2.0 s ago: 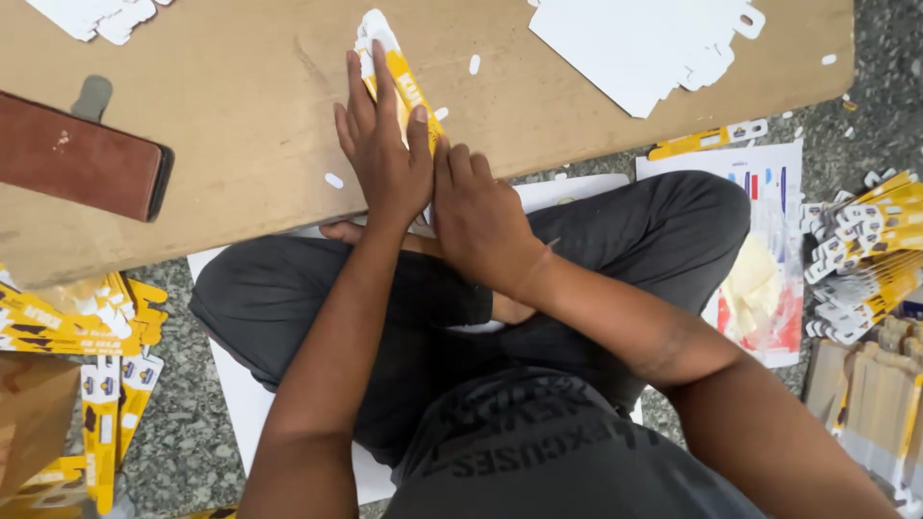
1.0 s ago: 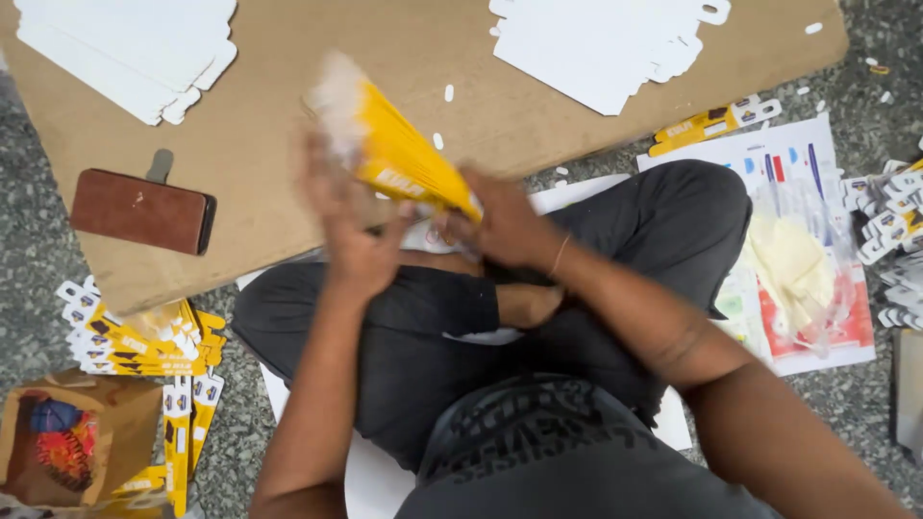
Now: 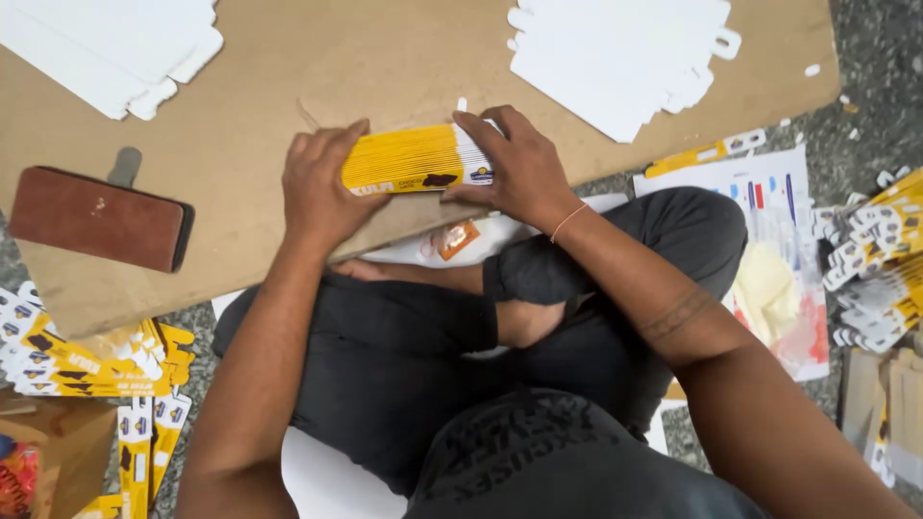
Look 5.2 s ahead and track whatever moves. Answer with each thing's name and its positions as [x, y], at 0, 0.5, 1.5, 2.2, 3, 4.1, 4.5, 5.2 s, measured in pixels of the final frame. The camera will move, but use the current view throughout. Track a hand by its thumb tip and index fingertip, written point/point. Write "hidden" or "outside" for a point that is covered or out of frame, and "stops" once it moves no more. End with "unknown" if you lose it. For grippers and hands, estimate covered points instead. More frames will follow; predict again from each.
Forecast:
stack of folded yellow kulfi cartons: [415, 159] [418, 163] [405, 204] [417, 205] [428, 200] [429, 210] [432, 213] [416, 211]
pile of flat white carton blanks: [617, 55] [617, 55] [617, 55] [568, 118] [549, 135] stops
left hand: [387, 187]/[367, 118] [390, 184]/[374, 136] [398, 186]/[332, 158] [410, 195]/[401, 150] [424, 191]/[408, 165] [444, 192]/[407, 147] [425, 189]/[424, 184] [419, 189]/[378, 150]
right hand: [451, 197]/[461, 108] [478, 181]/[468, 123] [430, 276]/[454, 248] [564, 149]/[663, 83] [452, 212]/[452, 205] [530, 226]/[530, 200] [474, 222]/[470, 209] [454, 258]/[471, 190]

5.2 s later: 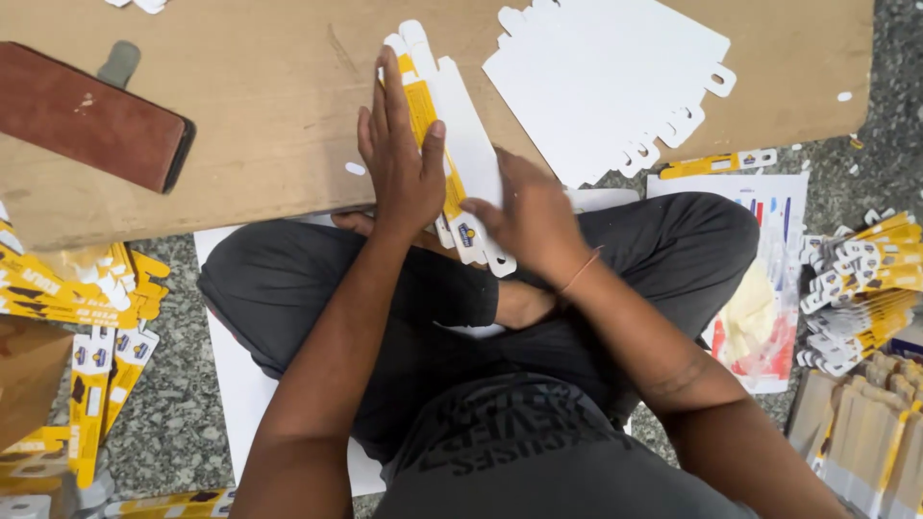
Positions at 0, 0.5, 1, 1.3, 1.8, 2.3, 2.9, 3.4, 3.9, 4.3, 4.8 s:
stack of folded yellow kulfi cartons: [430, 147] [450, 143] [433, 135] [428, 129] [441, 146] [435, 137] [457, 149] [450, 134] [456, 155] [459, 156] [468, 142]
pile of flat white carton blanks: [606, 84] [613, 69] [628, 63] [628, 63] [628, 63] [628, 63] [628, 63] [628, 63] [628, 63] [628, 63] [654, 48]
white carton blank: hidden hidden [542, 128] [542, 128] [534, 134] [458, 134] hidden hidden hidden hidden hidden
white carton blank: hidden hidden hidden hidden hidden hidden [555, 137] [479, 135] hidden hidden hidden
white carton blank: hidden hidden hidden hidden hidden hidden hidden hidden [572, 128] [485, 157] hidden
left hand: [439, 122]/[396, 67] [444, 124]/[416, 77] [445, 119]/[425, 93] [442, 115]/[397, 61] [444, 121]/[436, 94] [440, 122]/[406, 84] [460, 128]/[453, 112] [460, 125]/[418, 74] [459, 127]/[439, 86] [467, 128]/[434, 80] [472, 125]/[439, 76]
right hand: [462, 208]/[496, 134] [543, 178]/[550, 149] [472, 182]/[472, 165] [466, 208]/[480, 147] [516, 185]/[524, 160] [470, 191]/[490, 134] [553, 197]/[559, 166] [484, 194]/[523, 138] [554, 176]/[565, 147] [493, 183]/[520, 136] [582, 137]/[608, 101]

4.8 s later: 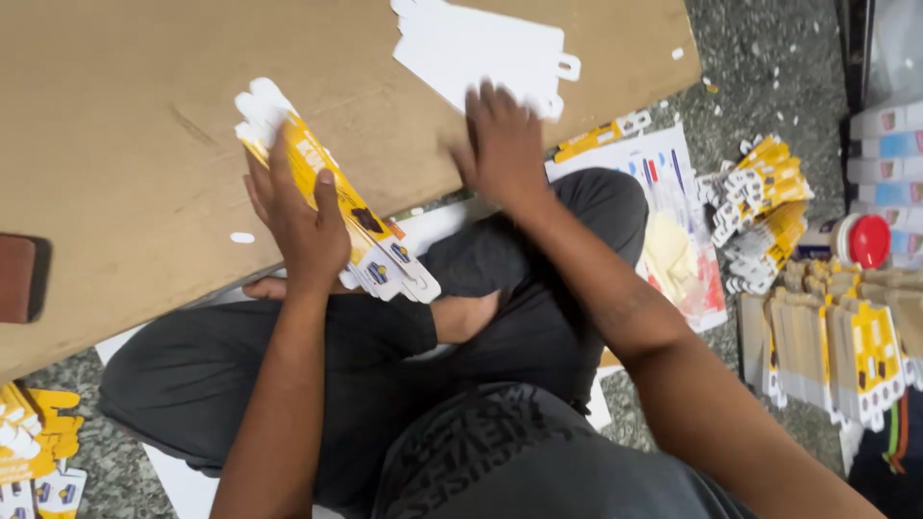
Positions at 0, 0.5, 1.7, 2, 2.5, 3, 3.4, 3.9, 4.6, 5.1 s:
stack of folded yellow kulfi cartons: [332, 192] [329, 202] [342, 197] [309, 179] [301, 177] [326, 195] [319, 200] [321, 198] [298, 196] [329, 204]
pile of flat white carton blanks: [483, 55] [456, 71] [477, 53] [477, 53] [477, 53] [496, 68] [415, 134] [458, 110] stops
white carton blank: hidden hidden [462, 134] [350, 166] hidden hidden hidden hidden hidden hidden
left hand: [328, 175]/[278, 137] [321, 166]/[326, 159] [336, 175]/[302, 147] [321, 172]/[319, 165] [313, 183]/[313, 146] [350, 181]/[289, 127] [322, 175]/[303, 158] [337, 185]/[309, 150] [308, 182]/[260, 140] [341, 189]/[320, 145]
right hand: [445, 154]/[456, 115] [477, 143]/[482, 137] [449, 198]/[455, 182] [362, 208]/[362, 182] [369, 268]/[351, 199] [471, 128]/[482, 92] [434, 182]/[431, 175] [466, 170]/[475, 168] [363, 253]/[348, 191] [447, 247]/[437, 224]

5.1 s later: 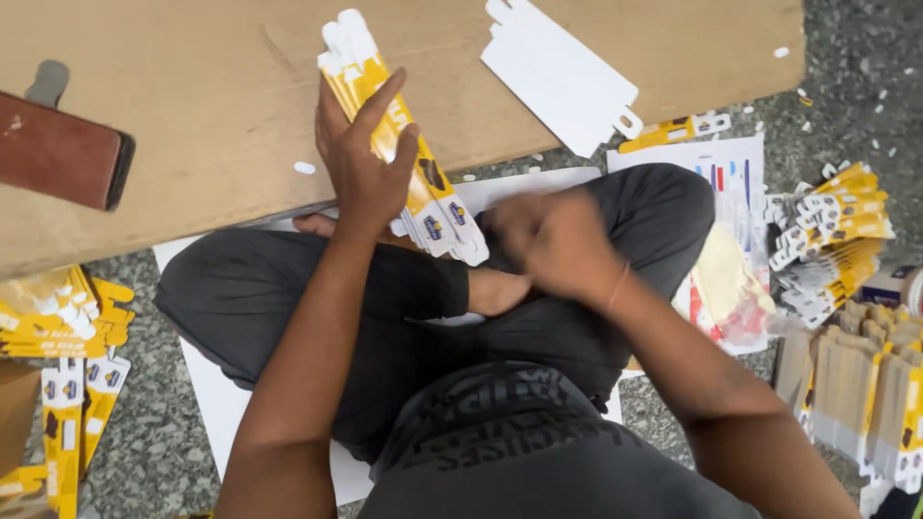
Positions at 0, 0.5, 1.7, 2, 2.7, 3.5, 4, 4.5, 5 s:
stack of folded yellow kulfi cartons: [399, 141] [401, 148] [381, 170] [433, 219] [373, 99] [390, 74] [500, 5] [424, 91] [464, 77]
pile of flat white carton blanks: [560, 76] [457, 103] hidden hidden hidden hidden hidden hidden hidden
left hand: [414, 129]/[403, 77] [403, 125]/[402, 115] [378, 164]/[395, 128] [447, 237]/[455, 205] [387, 157]/[331, 22] [361, 61]/[339, 33] [338, 66]/[331, 26] [424, 137]/[395, 61] [426, 126]/outside
right hand: [509, 210]/[503, 183] [487, 130]/[487, 124] [381, 223]/[386, 189] [430, 258]/[414, 232] [419, 137]/[398, 53] [425, 120]/[418, 56] [566, 71]/outside [449, 110]/[453, 52] [542, 82]/outside

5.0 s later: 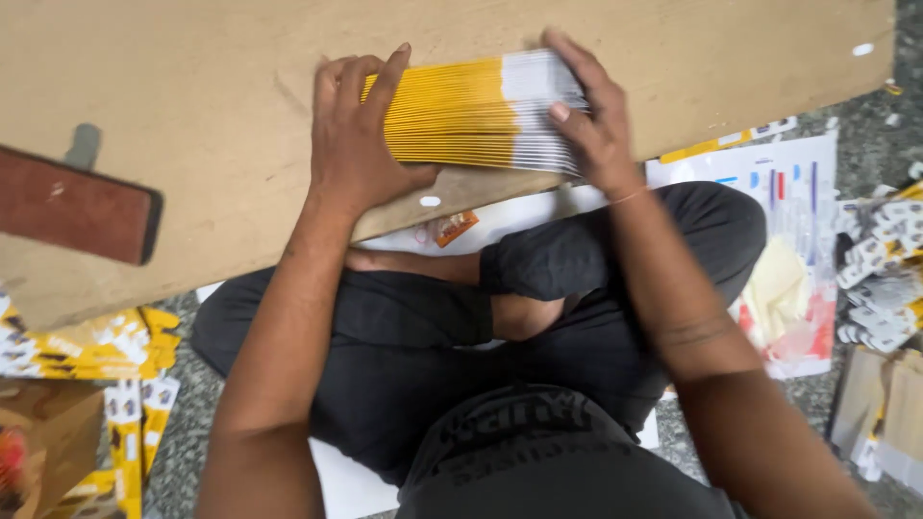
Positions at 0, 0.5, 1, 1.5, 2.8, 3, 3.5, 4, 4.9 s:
stack of folded yellow kulfi cartons: [461, 115] [450, 91] [460, 87] [430, 120] [427, 279] [440, 133] [406, 124] [395, 129] [379, 126]
bunch of yellow cartons with white hang tabs: [108, 332] [108, 332] [108, 332] [108, 332] [108, 332] [108, 332] [66, 309] [54, 327] [37, 400]
left hand: [433, 161]/[405, 48] [427, 145]/[373, 20] [416, 157]/[393, 61] [412, 165]/[391, 75] [271, 388]/[272, 389] [80, 401]/[65, 401] [39, 370]/[43, 408] [37, 384]/[18, 408] [65, 427]/[47, 437]
right hand: [532, 115]/[537, 35] [558, 85]/[525, 19] [540, 84]/[539, 9] [450, 147]/[488, 23] [435, 327]/[441, 281] [445, 181]/[477, 151] [415, 162]/[450, 124] [406, 168]/[439, 130] [394, 170]/[436, 129]

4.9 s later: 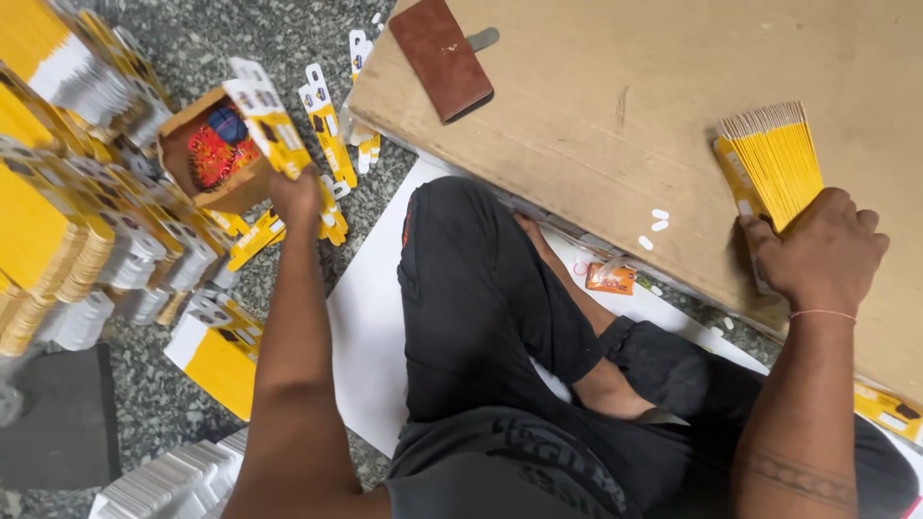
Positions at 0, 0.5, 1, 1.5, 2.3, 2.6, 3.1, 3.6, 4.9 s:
stack of folded yellow kulfi cartons: [774, 180] [788, 176] [834, 202] outside outside outside [890, 352] [900, 359] [901, 367]
bunch of yellow cartons with white hang tabs: [274, 130] [306, 104] [307, 109] [599, 138] outside outside outside outside outside
left hand: [313, 164]/[295, 159] [346, 136]/[296, 146] [293, 114]/[283, 103] [467, 107]/[480, 68] [769, 213]/[745, 186] [756, 228]/[763, 210] [752, 274]/[757, 268] [716, 235]/[737, 216] [741, 306]/[761, 284]
right hand: [746, 219]/[819, 221] [761, 222]/[832, 221] [804, 236]/[859, 223] [913, 335]/outside [884, 327]/outside [916, 363]/[906, 338] [883, 355]/[870, 335] [886, 366]/[875, 343] [883, 366]/[883, 350]

